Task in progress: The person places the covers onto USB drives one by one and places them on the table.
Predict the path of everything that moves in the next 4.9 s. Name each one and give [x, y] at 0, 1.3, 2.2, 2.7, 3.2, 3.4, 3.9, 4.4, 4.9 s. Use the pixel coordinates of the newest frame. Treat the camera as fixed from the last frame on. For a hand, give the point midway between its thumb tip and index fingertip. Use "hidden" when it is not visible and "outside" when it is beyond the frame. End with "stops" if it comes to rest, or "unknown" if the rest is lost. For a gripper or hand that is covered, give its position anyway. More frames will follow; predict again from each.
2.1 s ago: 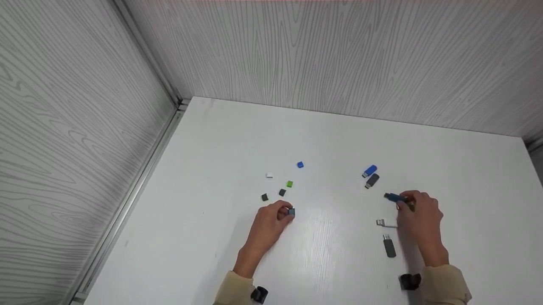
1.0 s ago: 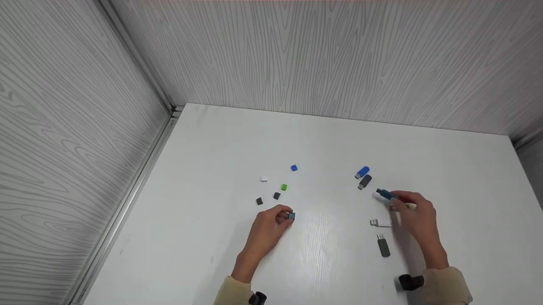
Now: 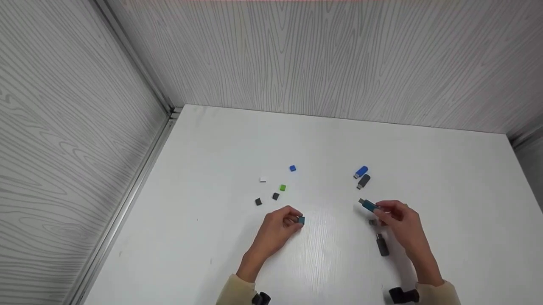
teal USB drive: [369, 206] [346, 227] [335, 237] [332, 238] [331, 239] [330, 238] stops
teal USB cap: [301, 220] [309, 226] [318, 233] stops
left hand: [298, 217] [307, 223] [314, 230] stops
right hand: [372, 203] [350, 223] [338, 231] [335, 232] [334, 233] [333, 233] stops

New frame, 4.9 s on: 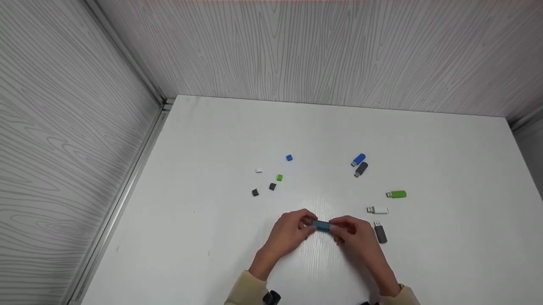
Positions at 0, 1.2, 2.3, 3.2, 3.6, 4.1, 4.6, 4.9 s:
right hand: [327, 221] [325, 225] [324, 224] [333, 229] [340, 230] [356, 229] [370, 228] [376, 230]

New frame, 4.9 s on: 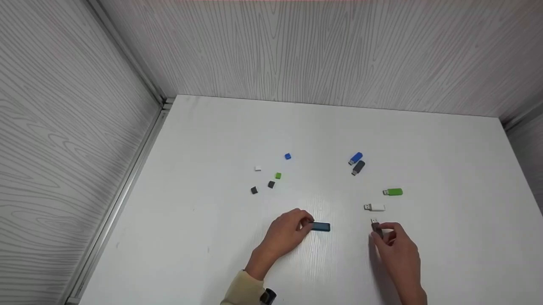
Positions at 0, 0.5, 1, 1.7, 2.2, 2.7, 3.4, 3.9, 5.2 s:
dark gray USB drive: [378, 230] [378, 230] [377, 229] [376, 230] [375, 229] [369, 231] [365, 232] [359, 233] [359, 235]
left hand: [309, 220] [308, 220] [308, 220] [306, 218] [294, 211] [280, 199] [272, 189] [269, 183] [270, 184]
right hand: [373, 227] [376, 228] [375, 228] [376, 229] [376, 228] [369, 230] [366, 231] [359, 233] [361, 231]

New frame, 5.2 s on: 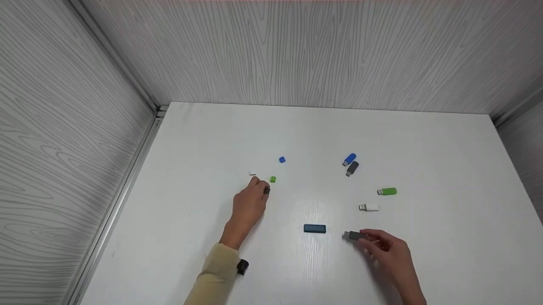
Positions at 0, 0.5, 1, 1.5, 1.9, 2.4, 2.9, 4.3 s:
dark gray USB drive: [354, 236] [354, 235] [351, 232] [346, 229] [343, 227] [339, 225] [334, 224] [324, 226]
dark gray USB cap: [266, 190] [269, 192] [275, 196] [287, 203] [289, 206] [296, 212] [303, 219] [312, 224]
left hand: [265, 188] [267, 190] [275, 194] [288, 202] [289, 203] [295, 208] [303, 216] [310, 222]
right hand: [356, 232] [357, 231] [355, 230] [351, 226] [347, 224] [342, 221] [338, 220] [327, 222]

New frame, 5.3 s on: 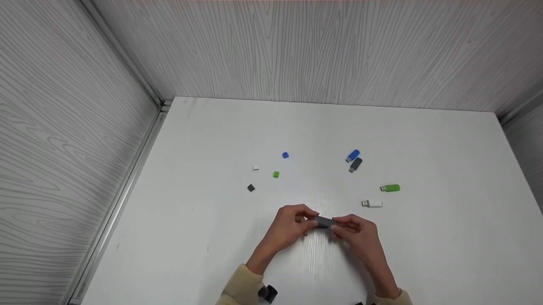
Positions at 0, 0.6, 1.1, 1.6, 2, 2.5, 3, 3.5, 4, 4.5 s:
dark gray USB drive: [326, 222] [323, 212] stops
dark gray USB cap: [316, 219] [313, 210] stops
left hand: [315, 216] [312, 207] [311, 205] [308, 205] [307, 205] [308, 203] [307, 203] [305, 205] [304, 205] [294, 200]
right hand: [327, 219] [325, 208] [327, 206] [324, 205] [322, 204] [323, 205] [325, 207] [326, 205] [328, 204] [340, 205]

